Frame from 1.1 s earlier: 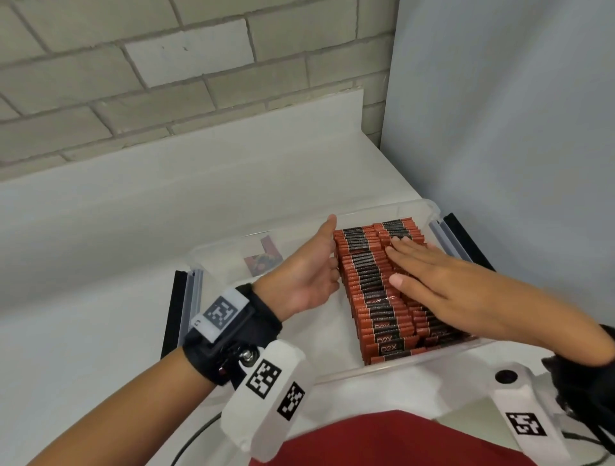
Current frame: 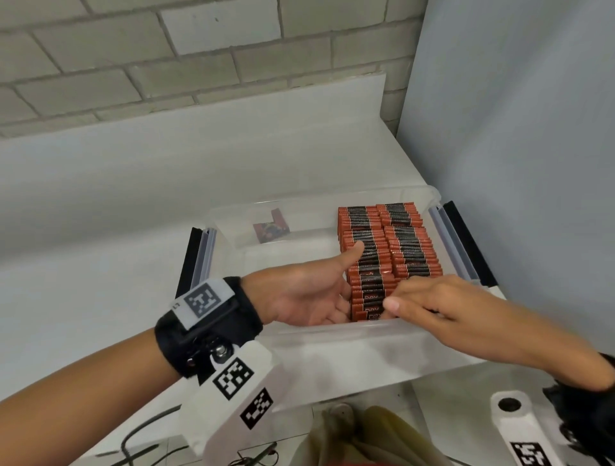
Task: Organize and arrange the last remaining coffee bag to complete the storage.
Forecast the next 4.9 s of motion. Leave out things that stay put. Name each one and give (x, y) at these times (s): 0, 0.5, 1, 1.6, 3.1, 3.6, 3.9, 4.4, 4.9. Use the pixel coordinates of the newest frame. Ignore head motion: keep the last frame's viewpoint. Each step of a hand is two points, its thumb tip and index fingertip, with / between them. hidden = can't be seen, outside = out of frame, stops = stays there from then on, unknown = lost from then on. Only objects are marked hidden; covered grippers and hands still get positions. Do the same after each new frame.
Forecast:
red and black coffee sachet: (271, 227) (271, 227) (271, 227) (271, 227) (271, 227) (259, 165) (257, 164) (329, 124) (348, 188)
clear plastic storage bin with black latches: (322, 264) (322, 264) (322, 264) hidden (311, 211) stops
right hand: (389, 303)/(384, 329) (403, 302)/(387, 321) unknown

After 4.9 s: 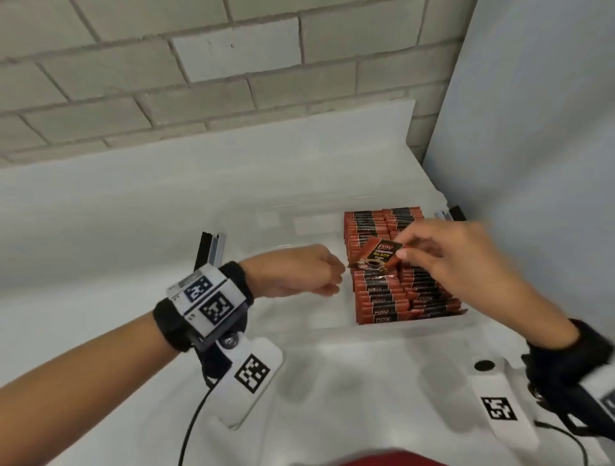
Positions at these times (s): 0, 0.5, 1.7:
red and black coffee sachet: (376, 255) (377, 268) hidden
left hand: (337, 280)/(348, 282) (334, 301)/(363, 299) (343, 302)/(373, 290)
right hand: (395, 254)/(387, 251) (392, 259)/(384, 257) (392, 278)/(368, 249)

